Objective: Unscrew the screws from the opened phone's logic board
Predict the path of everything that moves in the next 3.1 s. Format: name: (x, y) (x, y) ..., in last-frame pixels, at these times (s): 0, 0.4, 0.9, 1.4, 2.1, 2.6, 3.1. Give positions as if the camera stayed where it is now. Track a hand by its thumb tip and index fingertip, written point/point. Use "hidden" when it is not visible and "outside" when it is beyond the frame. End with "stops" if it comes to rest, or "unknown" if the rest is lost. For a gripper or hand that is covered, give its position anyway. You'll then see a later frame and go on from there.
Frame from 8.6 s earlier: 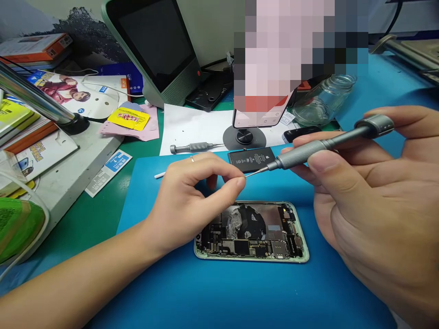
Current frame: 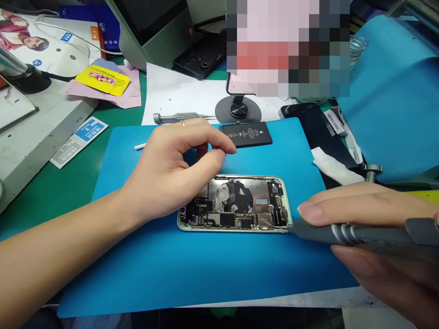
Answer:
gray precision screwdriver: (364, 234) (361, 232) hidden hidden hidden hidden (360, 244)
right hand: (318, 239)/(307, 204) (324, 246)/(297, 213) unknown

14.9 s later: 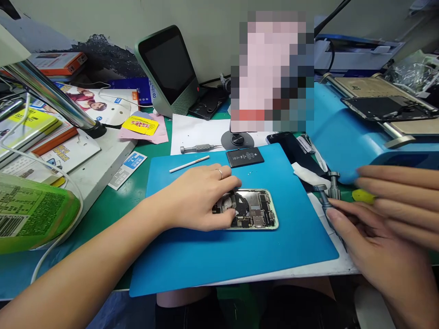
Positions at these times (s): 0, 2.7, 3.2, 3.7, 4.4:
gray precision screwdriver: (329, 208) hidden (304, 230) (304, 228) (300, 228)
left hand: (232, 209)/(234, 193) (244, 230)/(266, 201) (239, 226)/(264, 198) (239, 228)/(263, 200) (242, 226)/(264, 201)

